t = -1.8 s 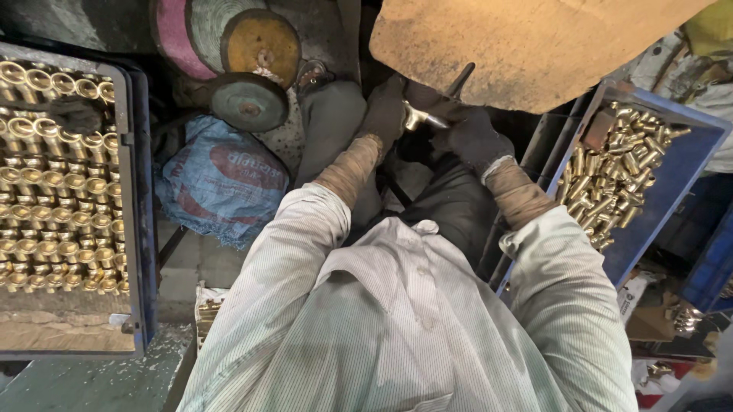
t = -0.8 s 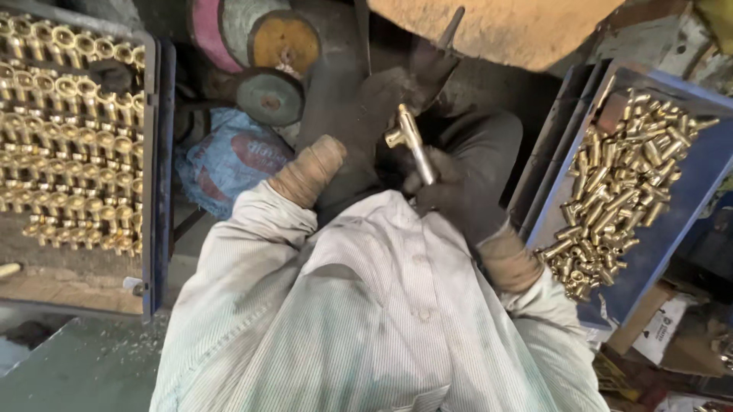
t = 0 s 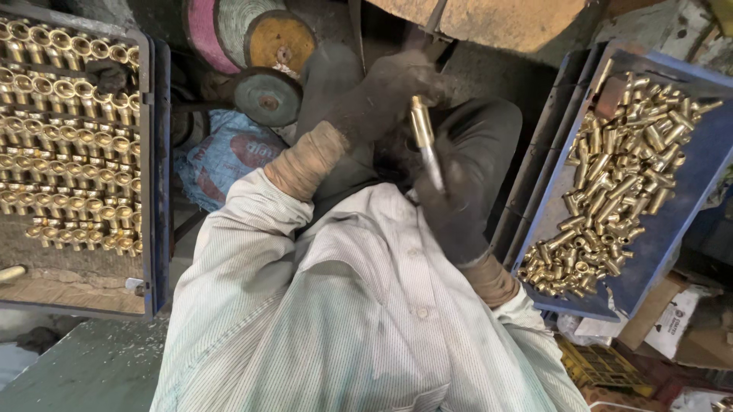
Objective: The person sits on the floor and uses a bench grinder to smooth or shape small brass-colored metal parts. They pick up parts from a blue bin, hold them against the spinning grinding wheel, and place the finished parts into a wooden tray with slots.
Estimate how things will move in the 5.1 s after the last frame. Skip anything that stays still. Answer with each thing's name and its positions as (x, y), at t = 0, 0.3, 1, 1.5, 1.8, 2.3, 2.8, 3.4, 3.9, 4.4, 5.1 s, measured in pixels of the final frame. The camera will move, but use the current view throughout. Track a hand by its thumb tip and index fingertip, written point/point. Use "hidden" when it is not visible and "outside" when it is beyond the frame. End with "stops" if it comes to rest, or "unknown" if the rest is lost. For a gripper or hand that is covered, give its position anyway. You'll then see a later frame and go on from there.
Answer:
brass tee fitting on a steel rod: (423, 128) (407, 85) (405, 81) (404, 79) (404, 81) (404, 81) (406, 79) (406, 91) (403, 74) (407, 79) (406, 84)
left hand: (430, 91)/(439, 86) (395, 61)/(394, 66) (383, 45)/(394, 67) (387, 67)/(387, 54) (385, 70)/(387, 57) (391, 76)/(390, 57) (391, 78)/(393, 63) (394, 81)/(395, 66) (386, 46)/(388, 47) (390, 58)/(390, 55) (388, 77)/(392, 60)
right hand: (422, 177)/(422, 157) (421, 109)/(432, 94) (414, 91)/(418, 79) (417, 95)/(418, 81) (415, 90)/(418, 75) (428, 79)/(424, 78) (433, 74)/(414, 66) (470, 90)/(446, 84) (422, 96)/(426, 89) (425, 90)/(429, 78) (421, 92)/(420, 81)

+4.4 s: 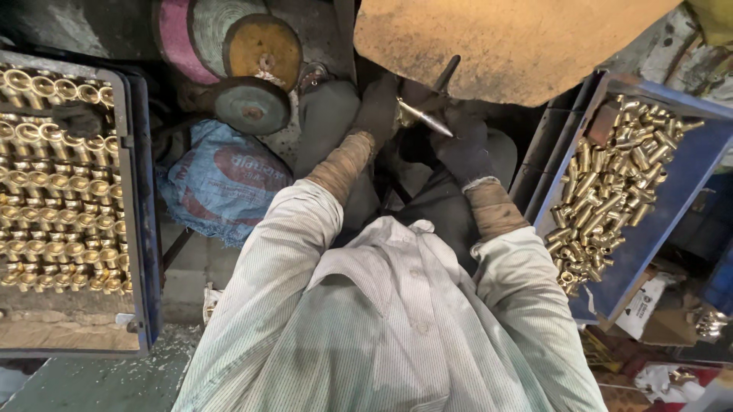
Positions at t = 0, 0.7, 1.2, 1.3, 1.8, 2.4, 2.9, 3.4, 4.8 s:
brass tee fitting on a steel rod: (413, 112) (412, 116) (403, 108) (406, 103) (434, 207) (442, 207) (411, 120) (406, 105) (346, 173)
left hand: (395, 86)/(394, 81) (391, 102)/(395, 84) (395, 87)/(389, 73) (392, 78)/(390, 74) (455, 179)/(464, 177) (459, 178)/(470, 179) (395, 103)/(400, 74) (387, 96)/(389, 73) (337, 138)/(352, 131)
right hand: (435, 129)/(439, 118) (431, 133)/(429, 120) (427, 123)/(427, 122) (431, 127)/(427, 124) (403, 278)/(410, 257) (401, 278)/(414, 257) (423, 155)/(436, 130) (420, 125)/(426, 122) (624, 106)/(664, 102)

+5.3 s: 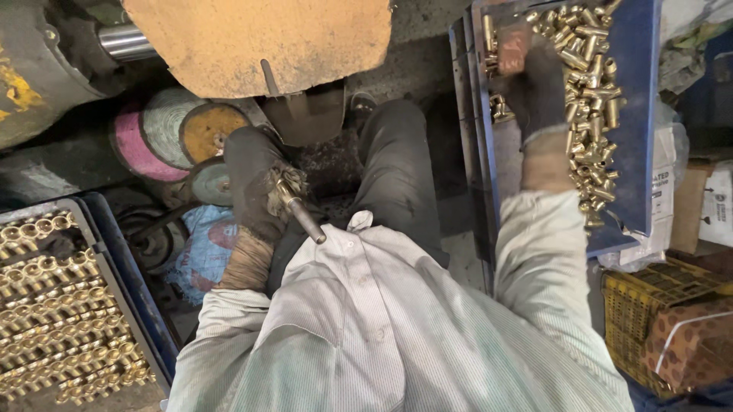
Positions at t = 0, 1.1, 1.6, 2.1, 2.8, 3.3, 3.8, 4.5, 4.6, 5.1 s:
brass tee fitting on a steel rod: (289, 198) (305, 198) (295, 189) (296, 193) (320, 135) (326, 135) (321, 136) (320, 141) (323, 139) (313, 144)
reddish-brown polishing compound bar: (512, 49) (325, 135) (428, 88) (499, 37) (506, 65) stops
left hand: (274, 177)/(288, 169) (282, 174)/(297, 165) (281, 170)/(296, 163) (283, 169)/(297, 163) (288, 106)/(307, 120) (295, 110)/(311, 110) (293, 110)/(313, 112) (298, 136)/(297, 121) (298, 138)/(301, 136) (284, 140)/(280, 133)
right hand: (527, 49)/(522, 46) (324, 132)/(313, 121) (455, 80)/(435, 77) (472, 47)/(527, 24) (328, 155)/(336, 143) (342, 143)/(352, 137) (348, 137)/(339, 146) (356, 142)/(357, 135) (359, 136)/(359, 128) (347, 123)/(346, 120)

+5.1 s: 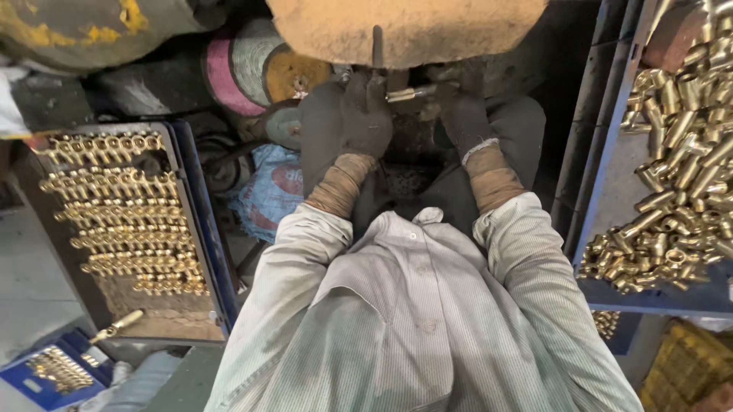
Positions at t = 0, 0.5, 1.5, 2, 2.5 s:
brass tee fitting on a steel rod: (403, 95) (388, 98) (378, 105) (387, 104) (384, 99)
left hand: (376, 85)/(373, 77) (369, 95)/(363, 80) (358, 100)/(349, 88) (359, 101)/(353, 90) (360, 87)/(362, 80)
right hand: (445, 78)/(445, 74) (433, 80)/(435, 91) (433, 78)/(421, 81) (431, 76)/(425, 85) (431, 84)/(428, 75)

